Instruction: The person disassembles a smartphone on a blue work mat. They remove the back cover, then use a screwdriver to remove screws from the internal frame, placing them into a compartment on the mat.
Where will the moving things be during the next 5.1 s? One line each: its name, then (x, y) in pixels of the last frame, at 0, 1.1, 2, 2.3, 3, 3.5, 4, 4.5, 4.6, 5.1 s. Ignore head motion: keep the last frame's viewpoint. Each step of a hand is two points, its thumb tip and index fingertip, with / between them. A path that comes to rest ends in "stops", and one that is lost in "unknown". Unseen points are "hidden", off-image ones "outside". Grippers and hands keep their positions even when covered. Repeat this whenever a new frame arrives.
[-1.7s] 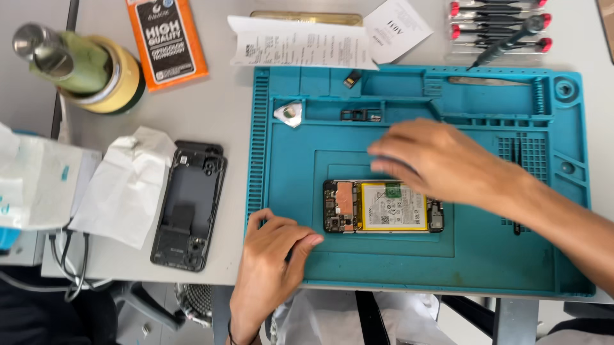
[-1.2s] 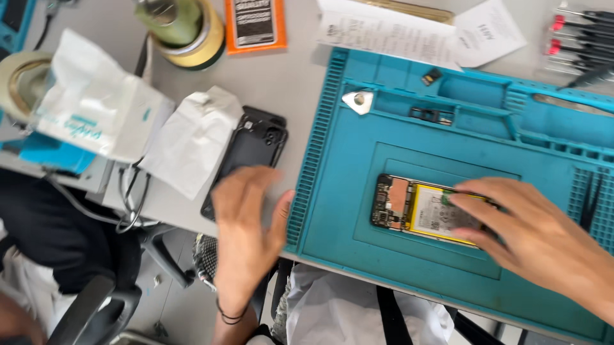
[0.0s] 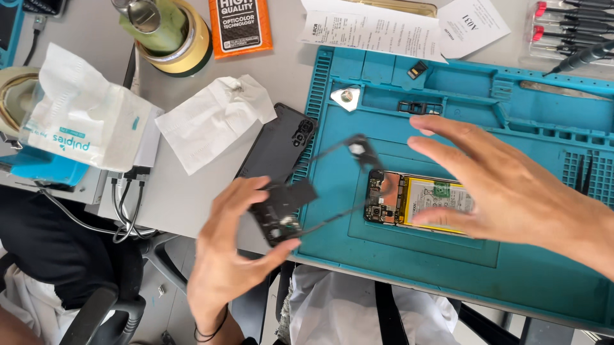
black phone midframe: (317, 190) (543, 167) (555, 166) (554, 165) (553, 166) (533, 166) (531, 170) (489, 186) (464, 194) (436, 203)
left hand: (297, 241)/(264, 193) (387, 199)/(400, 186) (403, 209)/(404, 182) (408, 204)/(402, 184) (457, 249)/(461, 199) (425, 233)/(440, 219) (467, 275)/(488, 228) (459, 261)/(468, 264) (408, 235)/(431, 229) (383, 226)/(386, 169)
right hand: (417, 225)/(412, 140) (551, 215)/(589, 144) (564, 215)/(609, 154) (566, 216)/(607, 154) (556, 211)/(602, 156) (547, 215)/(577, 156) (545, 223)/(575, 160) (507, 237)/(530, 172) (482, 246)/(502, 181) (453, 246)/(461, 187)

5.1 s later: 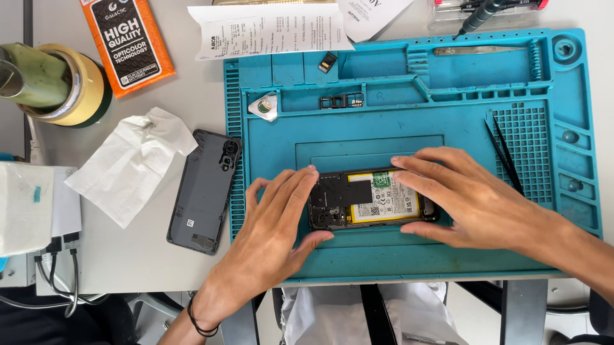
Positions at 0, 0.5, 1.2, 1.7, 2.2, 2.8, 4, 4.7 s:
left hand: (330, 232)/(315, 177) (328, 235)/(317, 173) (334, 233)/(319, 172) (330, 228)/(318, 166) (330, 225)/(323, 170) (388, 224)/(381, 167) (413, 224)/(413, 162) (429, 221)/(419, 158)
right hand: (405, 232)/(396, 175) (428, 233)/(418, 156) (435, 230)/(426, 153) (433, 227)/(423, 155) (431, 227)/(425, 154) (430, 230)/(423, 160) (437, 221)/(426, 159) (438, 223)/(427, 161)

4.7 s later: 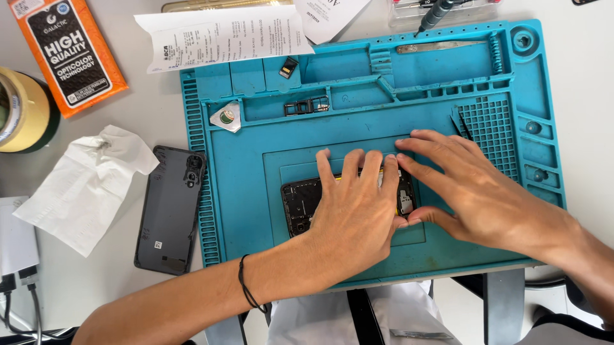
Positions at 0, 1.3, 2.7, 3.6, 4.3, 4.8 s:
black phone midframe: (347, 200) (342, 201) (338, 201) (349, 194) (332, 175) (351, 174)
opened smartphone with yellow-edged battery: (347, 200) (341, 203) (339, 203) (351, 194) (331, 178) (351, 175)
left hand: (402, 221)/(387, 159) (314, 236)/(293, 178) (304, 241)/(280, 180) (306, 237)/(291, 216) (290, 195)/(284, 188) (318, 178)/(338, 176)
right hand: (411, 222)/(395, 161) (345, 237)/(328, 173) (340, 236)/(322, 168) (395, 217)/(397, 178) (382, 183)/(384, 172) (373, 186)/(369, 174)

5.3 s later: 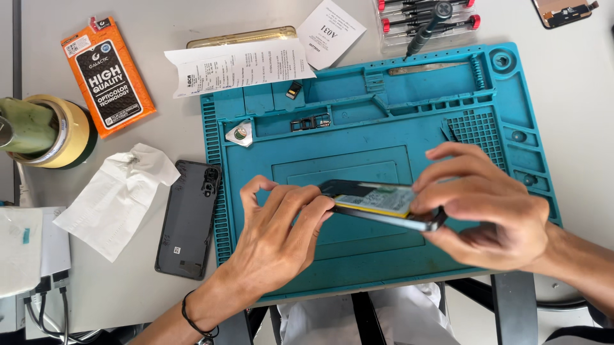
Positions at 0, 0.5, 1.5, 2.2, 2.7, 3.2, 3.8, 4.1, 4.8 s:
black phone midframe: (379, 204) (352, 221) (358, 233) (351, 222) (351, 216) (344, 216) (381, 208) (372, 213) (372, 239)
opened smartphone with yellow-edged battery: (379, 204) (352, 223) (358, 233) (351, 222) (351, 216) (344, 216) (381, 208) (372, 213) (375, 237)
left hand: (323, 204)/(329, 205) (371, 263)/(368, 256) (335, 259)/(334, 257) (327, 242)/(344, 238) (307, 226)/(313, 228) (302, 226)/(319, 224) (359, 215)/(380, 211) (381, 225)/(395, 226) (321, 242)/(330, 241)
right hand: (425, 233)/(447, 210) (372, 270)/(400, 259) (371, 233)/(372, 211) (376, 230)/(370, 224) (384, 227)/(382, 207) (369, 222)/(361, 222) (407, 221)/(410, 203) (424, 240)/(424, 229) (373, 233)/(365, 205)

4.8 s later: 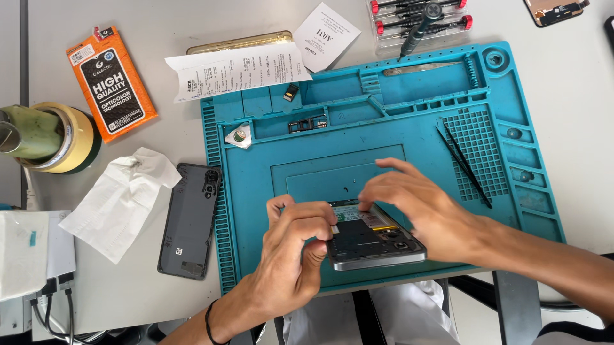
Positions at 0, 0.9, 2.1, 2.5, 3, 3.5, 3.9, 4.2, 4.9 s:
black phone midframe: (369, 235) (367, 221) (354, 203) (370, 204) (422, 130) (376, 189) (346, 206) (345, 205) (353, 205)
opened smartphone with yellow-edged battery: (372, 232) (369, 216) (356, 203) (372, 204) (425, 130) (378, 189) (347, 206) (347, 205) (355, 205)
left hand: (320, 237)/(328, 237) (351, 248)/(350, 237) (299, 228)/(299, 232) (308, 234)/(307, 239) (297, 195)/(285, 175) (299, 221)/(288, 187) (308, 246)/(299, 199) stops
right hand: (371, 229)/(363, 202) (397, 215)/(400, 202) (378, 230)/(371, 218) (401, 232)/(397, 221) (464, 170)/(465, 145) (405, 222)/(407, 206) (372, 234)/(379, 228) (370, 232)/(374, 224) (399, 52)/(401, 46)

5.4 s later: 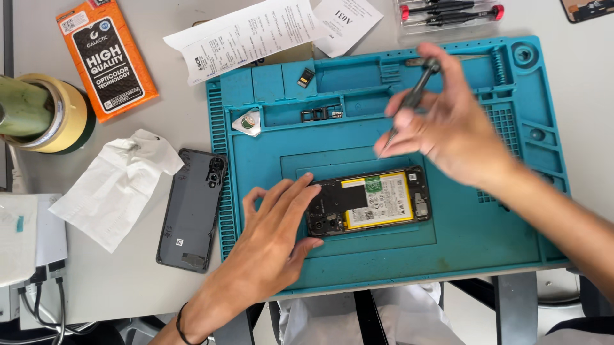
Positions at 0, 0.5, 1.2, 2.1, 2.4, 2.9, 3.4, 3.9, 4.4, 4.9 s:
black phone midframe: (367, 201) (348, 204) (341, 203) stops
opened smartphone with yellow-edged battery: (369, 201) (350, 204) (341, 203) stops
dark precision screwdriver: (411, 101) (462, 112) (452, 145) (415, 168) (410, 170) (416, 164) (417, 161) (435, 163) (411, 187) (404, 185)
left hand: (317, 238)/(316, 190) (300, 245)/(294, 186) (375, 239)/(376, 187) (363, 232)/(370, 190) (361, 232)/(368, 190) (360, 233)/(369, 189) (361, 237)/(375, 180) (364, 236)/(390, 183) (356, 241)/(371, 188) (353, 240)/(369, 189)
right hand: (403, 120)/(417, 49) (444, 131)/(472, 81) (421, 161)/(462, 123) (405, 188)/(417, 166) (407, 191)/(428, 177) (408, 180)/(399, 172) (401, 176)/(395, 171) (416, 181)/(434, 143) (413, 211)/(428, 192) (420, 192)/(410, 191)

